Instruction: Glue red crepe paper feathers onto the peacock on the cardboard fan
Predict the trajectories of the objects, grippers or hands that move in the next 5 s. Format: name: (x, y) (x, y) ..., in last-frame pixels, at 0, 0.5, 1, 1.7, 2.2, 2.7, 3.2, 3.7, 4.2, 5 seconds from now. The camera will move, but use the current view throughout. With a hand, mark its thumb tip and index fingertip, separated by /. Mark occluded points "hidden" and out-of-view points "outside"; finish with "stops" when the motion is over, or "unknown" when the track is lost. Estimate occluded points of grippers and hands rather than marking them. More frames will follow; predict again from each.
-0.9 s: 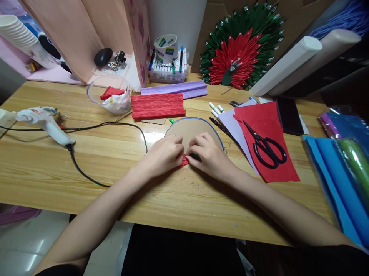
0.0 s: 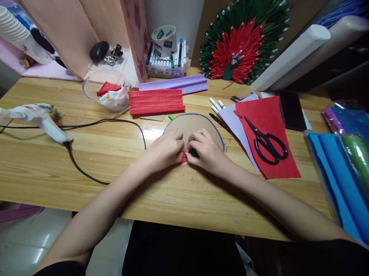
cardboard fan with green peacock: (193, 135) (193, 135) (193, 135) (193, 135) (193, 135) (193, 135) (193, 135) (193, 135) (193, 135) (198, 123)
left hand: (183, 152)/(180, 153) (176, 149)/(173, 153) (179, 151)/(175, 155) (180, 152)/(175, 155) (176, 151)/(174, 153) (183, 154)/(181, 156) (182, 153)/(179, 156) (176, 150)/(176, 152) (180, 143)/(179, 143) (177, 127)/(175, 118)
right hand: (187, 151)/(185, 153) (187, 151)/(186, 153) (188, 151)/(187, 153) (188, 151)/(187, 153) (188, 151)/(187, 153) (188, 154)/(187, 155) (188, 154)/(187, 155) (189, 151)/(188, 153) (190, 148)/(188, 149) (220, 115)/(212, 115)

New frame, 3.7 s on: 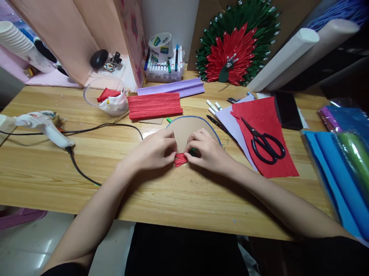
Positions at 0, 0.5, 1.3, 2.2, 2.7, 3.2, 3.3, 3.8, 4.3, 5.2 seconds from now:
cardboard fan with green peacock: (191, 137) (191, 137) (195, 125) (195, 126) (196, 129) (196, 130) (197, 130) (195, 130) (188, 118) (182, 124)
left hand: (175, 153)/(174, 154) (178, 145)/(177, 145) (174, 130)/(173, 121) (177, 140)/(177, 140) (179, 143)/(178, 145) (181, 146)/(181, 147) (182, 148)/(183, 147) (182, 147)/(183, 144) (169, 125)/(154, 115) (164, 126)/(150, 117)
right hand: (187, 153)/(186, 155) (188, 150)/(187, 151) (216, 118)/(208, 117) (212, 119)/(206, 119) (211, 121)/(205, 120) (211, 121)/(207, 123) (211, 121)/(207, 123) (209, 120)/(205, 122) (211, 111)/(206, 109) (203, 118)/(199, 114)

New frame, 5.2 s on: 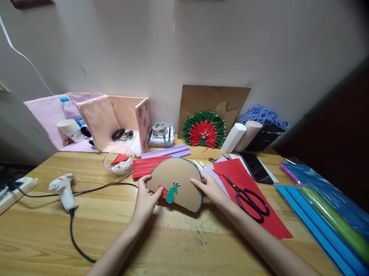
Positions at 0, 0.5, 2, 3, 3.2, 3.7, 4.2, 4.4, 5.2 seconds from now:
cardboard fan with green peacock: (176, 184) (178, 181) (180, 181) (206, 180) (188, 181) (176, 182) stops
left hand: (162, 186)/(152, 178) (158, 186)/(157, 178) (155, 178)/(158, 178) (165, 181)/(167, 183) (179, 191)/(179, 189) (166, 186)/(164, 187) stops
right hand: (191, 179)/(188, 175) (193, 177)/(191, 173) (196, 176)/(193, 170) (228, 182)/(221, 178) (209, 182)/(204, 177) (195, 184)/(193, 178) stops

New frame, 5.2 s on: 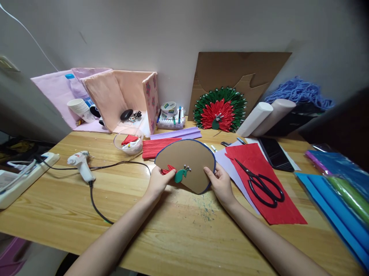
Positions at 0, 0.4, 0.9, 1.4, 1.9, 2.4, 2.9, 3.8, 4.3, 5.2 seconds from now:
cardboard fan with green peacock: (186, 165) (186, 165) (185, 165) (186, 165) (194, 162) (196, 161) (191, 168) (196, 165) (193, 168) (193, 167)
black scissors: (259, 184) (259, 184) (259, 184) (259, 184) (259, 184) (259, 184) (259, 184) (259, 184) (268, 178) (285, 165)
left hand: (177, 169)/(174, 165) (179, 170)/(175, 163) (178, 171)/(174, 164) (179, 171)/(174, 160) (177, 164)/(175, 168) (166, 158)/(168, 161) (168, 160)/(168, 158) (160, 156)/(164, 150) (177, 167)/(177, 167) (237, 152)/(233, 144)
right hand: (206, 168)/(204, 158) (206, 167)/(204, 157) (206, 167)/(204, 159) (206, 168)/(203, 160) (215, 161)/(212, 155) (217, 161)/(214, 154) (211, 165)/(208, 160) (218, 160)/(210, 156) (241, 168)/(240, 167) (285, 165)/(289, 163)

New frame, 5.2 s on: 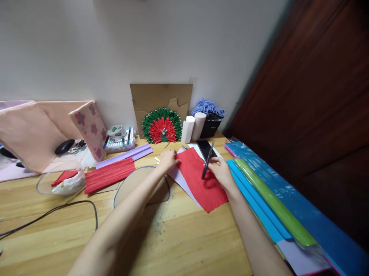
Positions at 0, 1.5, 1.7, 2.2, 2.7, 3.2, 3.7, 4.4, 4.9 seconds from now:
black scissors: (207, 163) (195, 175) stops
small red crepe paper feather: (178, 162) (168, 182) (156, 191) (151, 201) (152, 201) (153, 201) (154, 202) (153, 201) (155, 196)
left hand: (180, 160)/(177, 154) (168, 183)/(163, 177) (155, 190)/(152, 185) (148, 199)/(150, 198) (150, 203)/(154, 201) (150, 203)/(154, 202) (152, 205)/(155, 204) (151, 204)/(153, 204) (145, 200)/(145, 200)
right hand: (206, 163)/(209, 160) (167, 186)/(167, 184) (157, 191)/(160, 188) (154, 201)/(153, 199) (156, 201)/(154, 200) (156, 201)/(153, 201) (156, 203)/(156, 204) (157, 201)/(158, 199) (160, 198)/(161, 199)

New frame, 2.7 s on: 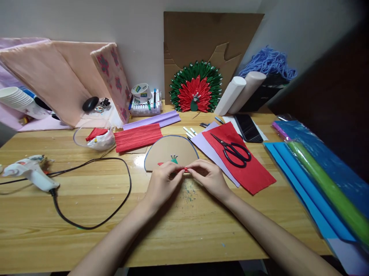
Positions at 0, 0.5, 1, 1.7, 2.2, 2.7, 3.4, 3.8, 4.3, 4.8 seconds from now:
left hand: (183, 172)/(187, 170) (183, 171)/(186, 170) (186, 174)/(188, 173) (185, 173)/(186, 173) (177, 167)/(177, 167) (186, 171)/(186, 173) (188, 171)/(186, 176) (188, 175)/(187, 176) (179, 172)/(181, 175) (188, 176)/(189, 178)
right hand: (190, 171)/(187, 169) (190, 171)/(186, 169) (190, 173)/(189, 174) (191, 170)/(191, 169) (194, 168)/(194, 169) (191, 173)/(188, 171) (192, 177)/(187, 176) (189, 174)/(190, 174) stops

